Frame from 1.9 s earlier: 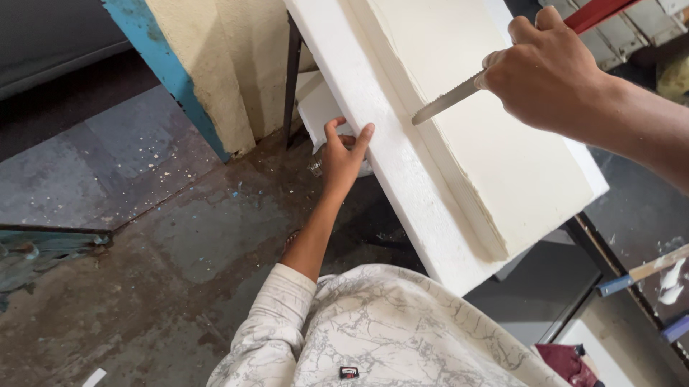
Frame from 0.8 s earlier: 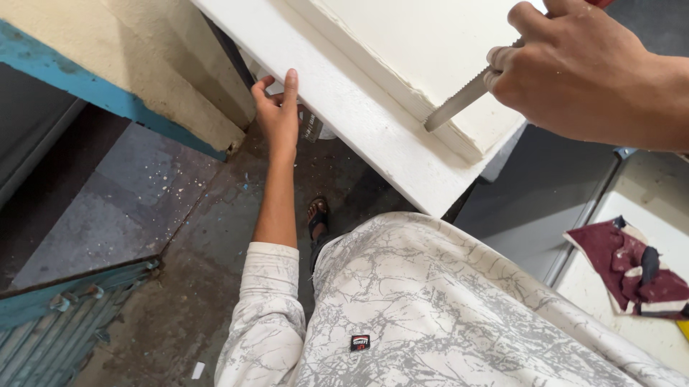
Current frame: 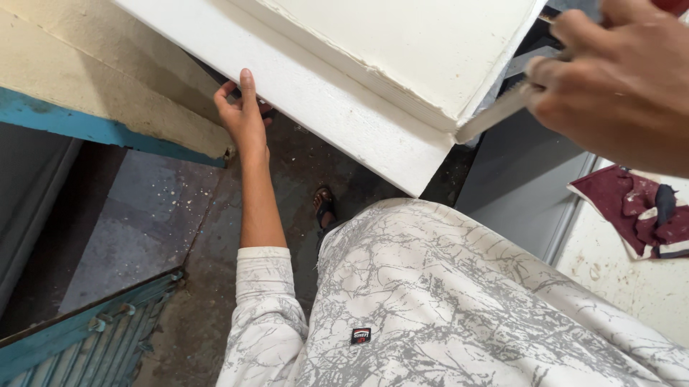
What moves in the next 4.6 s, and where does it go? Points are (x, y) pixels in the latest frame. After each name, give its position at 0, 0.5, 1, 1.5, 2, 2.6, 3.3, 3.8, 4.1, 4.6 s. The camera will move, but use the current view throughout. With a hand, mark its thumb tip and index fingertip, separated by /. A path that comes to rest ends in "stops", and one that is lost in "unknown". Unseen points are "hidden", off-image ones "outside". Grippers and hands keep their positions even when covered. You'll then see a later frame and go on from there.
serrated knife with red handle: (533, 88) (609, 79) (503, 108) (369, 117) (460, 74) outside outside outside outside outside
white frosted rectangular cake on foam board: (371, 22) (338, 2) (315, 4) outside outside outside outside (293, 11) (271, 4) outside
left hand: (245, 74)/(237, 83) (301, 118)/(285, 123) (297, 122)/(287, 130) (314, 122)/(299, 126) (321, 119)/(305, 119) (277, 116)/(255, 124) (310, 121)/(276, 146) (276, 116)/(247, 119) (269, 104)/(238, 98) (269, 102)/(244, 97)
right hand: (574, 96)/(558, 87) (625, 126)/(630, 99) (510, 136)/(506, 107) (381, 128)/(371, 107) (465, 89)/(460, 52) outside outside outside outside outside

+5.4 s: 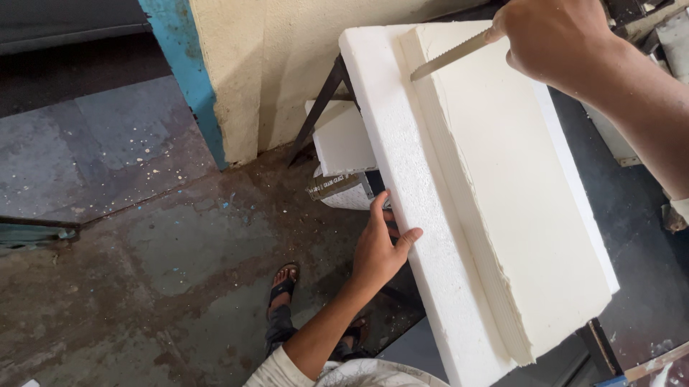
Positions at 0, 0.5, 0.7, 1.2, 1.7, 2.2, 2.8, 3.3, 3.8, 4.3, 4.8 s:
serrated knife with red handle: (495, 33) (521, 88) (525, 107) (544, 153) (564, 222) (576, 262) (588, 306) (630, 363) outside outside outside
white frosted rectangular cake on foam board: (501, 183) (509, 177) (510, 176) (519, 178) (527, 196) (517, 199) (504, 195) (492, 171) (474, 174) (470, 136) (482, 235)
left hand: (421, 231)/(384, 193) (419, 246)/(384, 210) (419, 251)/(384, 214) (420, 257)/(386, 219) (432, 273)/(396, 233) (437, 280)/(398, 239) (435, 281)/(396, 242) (416, 271)/(378, 243) (401, 262)/(377, 249) (400, 259)/(367, 241) (382, 261)/(351, 225)
right hand: (520, 40)/(499, 30) (551, 86)/(521, 83) (551, 102)/(527, 100) (565, 152)/(561, 145) (584, 232)/(578, 229) (619, 289)/(629, 283) (609, 338)/(615, 331) outside/(640, 362) outside outside outside

